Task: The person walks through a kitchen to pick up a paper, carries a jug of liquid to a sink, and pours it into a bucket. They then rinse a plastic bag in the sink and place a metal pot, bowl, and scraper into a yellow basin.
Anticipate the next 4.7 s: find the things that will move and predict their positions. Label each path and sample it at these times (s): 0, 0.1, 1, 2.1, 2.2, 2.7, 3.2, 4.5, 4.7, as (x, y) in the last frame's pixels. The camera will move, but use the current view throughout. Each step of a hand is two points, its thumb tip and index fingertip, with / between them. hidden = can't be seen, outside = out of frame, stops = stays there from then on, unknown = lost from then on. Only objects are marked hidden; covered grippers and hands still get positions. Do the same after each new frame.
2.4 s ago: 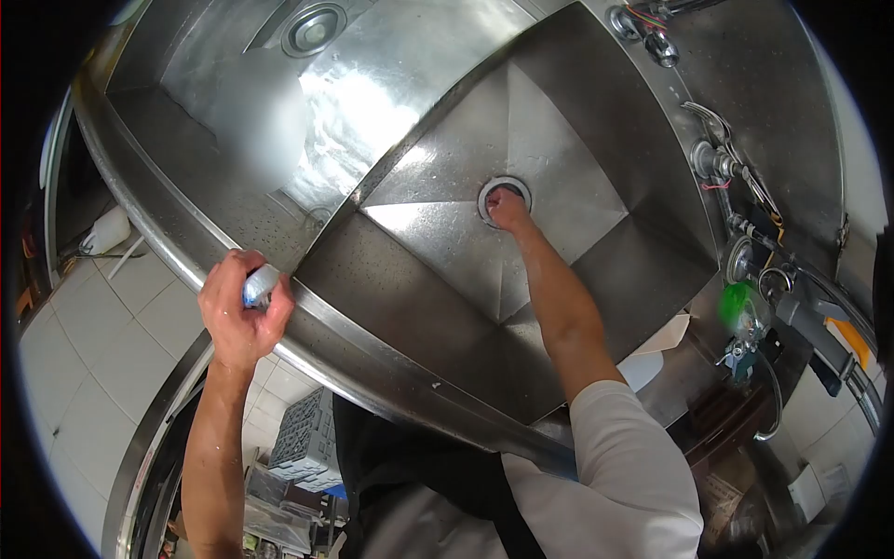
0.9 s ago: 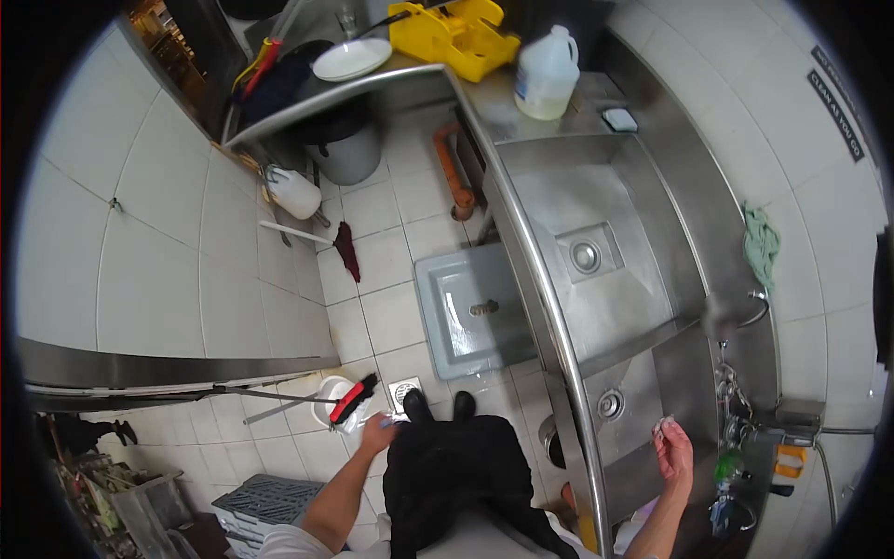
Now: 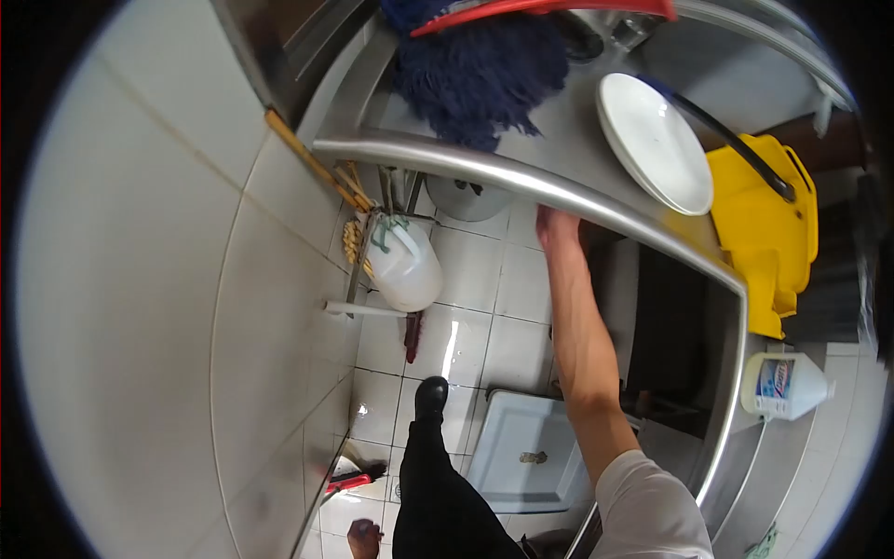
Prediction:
small silvery-blue cap: hidden hidden (420, 489) outside outside outside outside outside (639, 545)
left hand: (374, 521)/(371, 519) (366, 521)/(363, 518) (437, 493)/(435, 487) outside outside outside outside outside (651, 543)/(647, 542)
right hand: (548, 178)/(544, 175) (538, 144)/(537, 144) outside outside outside outside outside (815, 441)/(821, 429) (821, 405)/(821, 396)

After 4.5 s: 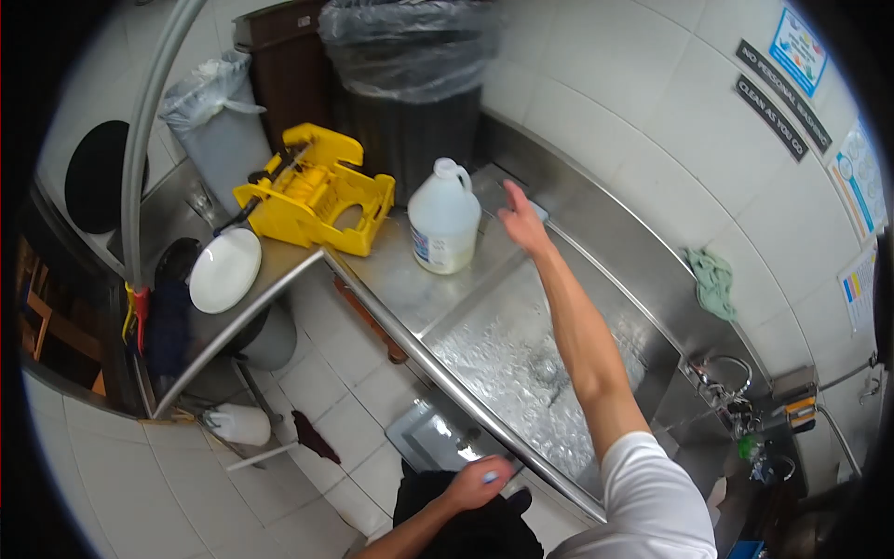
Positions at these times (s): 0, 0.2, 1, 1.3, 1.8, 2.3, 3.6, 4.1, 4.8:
translucent plastic gallon jug: (444, 219) (440, 225) (664, 430) (664, 434) (645, 441) (643, 445) (641, 453) (641, 458) (667, 455)
small silvery-blue cap: (490, 477) (371, 459) (590, 480) (588, 481) (558, 488) (569, 491) (545, 506) (541, 513) (568, 514)
left hand: (502, 476)/(504, 473) (392, 450)/(389, 451) (601, 420)/(634, 446) (598, 427)/(625, 449) (574, 427)/(600, 455) (577, 426)/(605, 461) (574, 437)/(609, 491) (570, 435)/(606, 495) (590, 424)/(639, 494)
right hand: (504, 204)/(506, 187) (458, 190)/(462, 182) (616, 354)/(623, 358) (618, 361)/(620, 365) (604, 368)/(609, 373) (622, 382)/(619, 383) (643, 393)/(630, 405) (646, 398)/(637, 395) (676, 388)/(664, 381)

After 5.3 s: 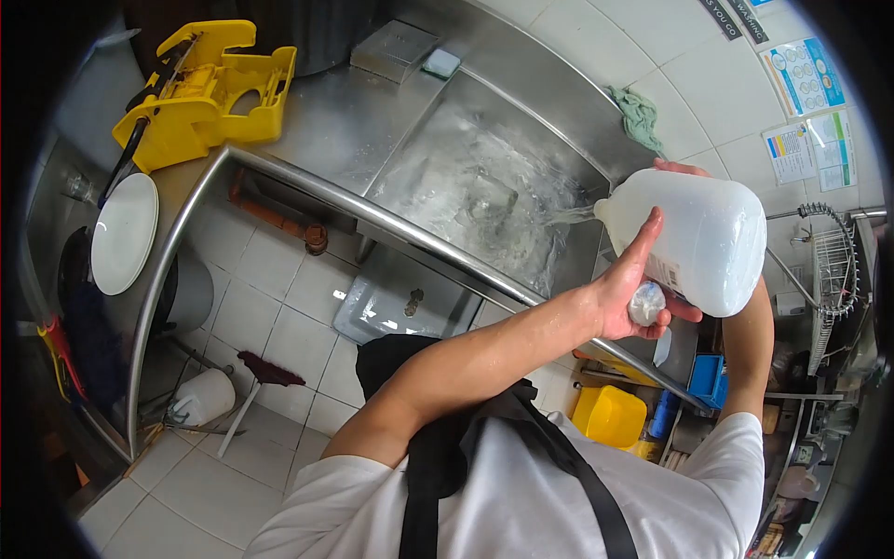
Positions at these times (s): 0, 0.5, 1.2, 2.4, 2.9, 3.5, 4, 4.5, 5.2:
translucent plastic gallon jug: (684, 238) (690, 230) (695, 220) (615, 247) (593, 226) (608, 217) (599, 253) (563, 269) (548, 385)
small silvery-blue cap: (647, 303) (656, 299) (663, 293) (562, 324) (466, 472) (497, 507) (503, 507) (494, 511) (484, 516)
left hand: (649, 202)/(696, 271) (657, 194)/(704, 265) (662, 185)/(708, 258) (577, 280)/(583, 297) (455, 472)/(443, 468) (493, 518)/(486, 506) (493, 509)/(490, 505) (500, 536)/(498, 533) (472, 508)/(473, 506)
right hand: (694, 184)/(667, 171) (700, 173)/(672, 158) (693, 162)/(672, 146) (601, 183)/(593, 187) (575, 220)/(561, 223) (590, 233)/(577, 235) (600, 247)/(586, 248) (579, 239)/(564, 241) (565, 394)/(566, 381)

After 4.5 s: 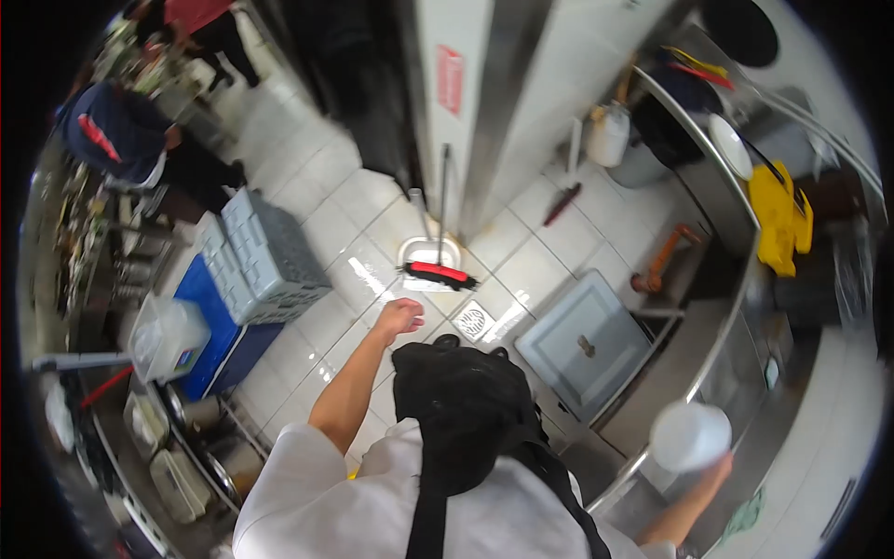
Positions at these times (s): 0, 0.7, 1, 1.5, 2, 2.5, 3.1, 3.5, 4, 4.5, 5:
translucent plastic gallon jug: (689, 436) (633, 404) (429, 489) (316, 422) (259, 389) (261, 305) (236, 181) (232, 121) (250, 92) (156, 171) (105, 253)
small silvery-blue cap: (469, 315) (449, 303) (486, 252) (518, 370) (402, 459) (321, 509) hidden hidden hidden (198, 205) (91, 274)
left hand: (423, 304)/(423, 305) (469, 295)/(467, 299) (498, 267)/(504, 267) (515, 387)/(515, 394) (416, 455)/(413, 455) (308, 500)/(306, 499) (288, 403)/(292, 401) (232, 272)/(235, 279) (183, 206)/(183, 208) (196, 207)/(197, 210) (90, 273)/(90, 273)
right hand: (721, 437)/(714, 430) (617, 423)/(624, 427) (426, 485)/(423, 492) (302, 431)/(295, 425) (262, 386)/(257, 379) (261, 295)/(269, 285) (245, 174)/(253, 170) (238, 107)/(244, 103) (246, 89)/(251, 86) (157, 161)/(158, 160) (104, 242)/(107, 240)

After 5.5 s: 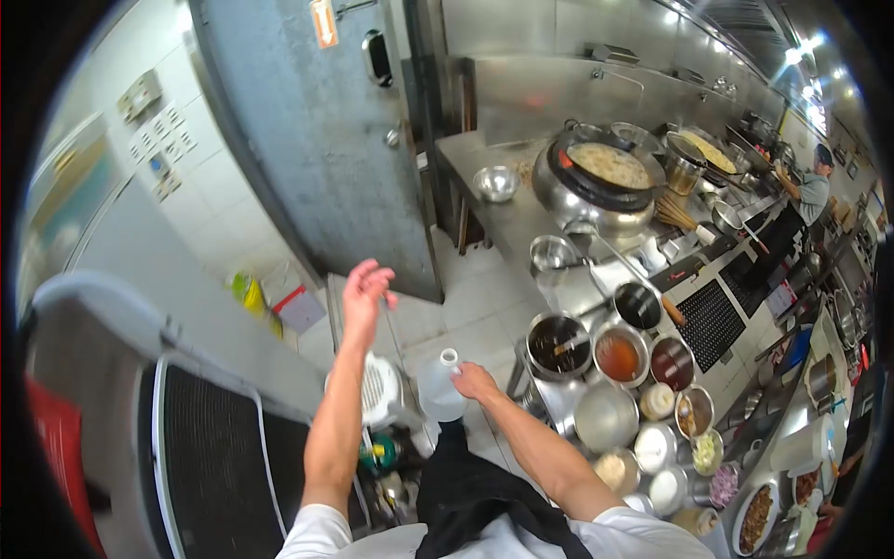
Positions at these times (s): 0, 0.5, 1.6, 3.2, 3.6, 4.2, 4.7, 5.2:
translucent plastic gallon jug: (443, 386) (468, 298) (407, 177) (299, 148) hidden hidden hidden hidden
small silvery-blue cap: (374, 285) (380, 75) hidden hidden (315, 138) (315, 136) (323, 172) (325, 283)
blue-gray metal door: (328, 154) (326, 105) (230, 254) hidden (188, 408) stops
left hand: (383, 278)/(376, 258) (385, 58)/(381, 59) (326, 238)/(329, 243) (296, 169)/(293, 174) (315, 140)/(312, 142) (314, 134)/(313, 141) (366, 164)/(380, 167) (413, 199)/(416, 202)
right hand: (452, 372)/(459, 371) (474, 287)/(481, 295) (413, 171)/(419, 174) (300, 146)/(302, 147) (286, 177)/(287, 181) (311, 155)/(308, 162) (325, 167)/(325, 178) (330, 281)/(324, 292)

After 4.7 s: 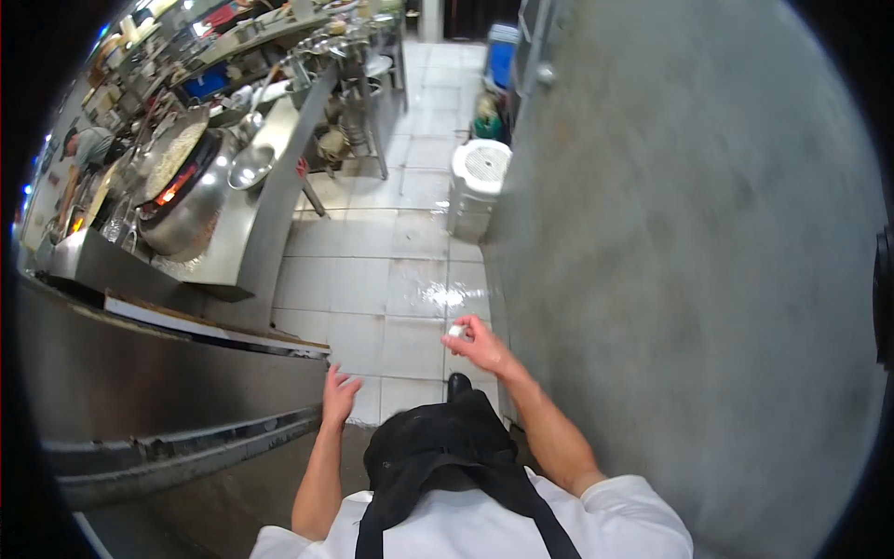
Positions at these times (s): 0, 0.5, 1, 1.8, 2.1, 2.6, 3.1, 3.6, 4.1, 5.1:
small silvery-blue cap: (457, 331) (493, 200) hidden hidden hidden (522, 7) (565, 12) (606, 20) (642, 30) (724, 82)
left hand: (361, 384)/(340, 364) (329, 271)/(328, 275) (401, 41)/(400, 41) outside outside/(439, 1) (455, 2)/(454, 2) outside (536, 2)/(535, 4) (580, 23)/(581, 25) (640, 48)/(638, 50)
right hand: (448, 332)/(455, 317) (486, 199)/(496, 192) (468, 126)/(476, 135) (496, 60)/(494, 58) (487, 39)/(486, 42) (520, 5)/(525, 9) (491, 8)/(486, 9) (551, 25)/(552, 30) (642, 29)/(646, 33) (723, 82)/(726, 82)

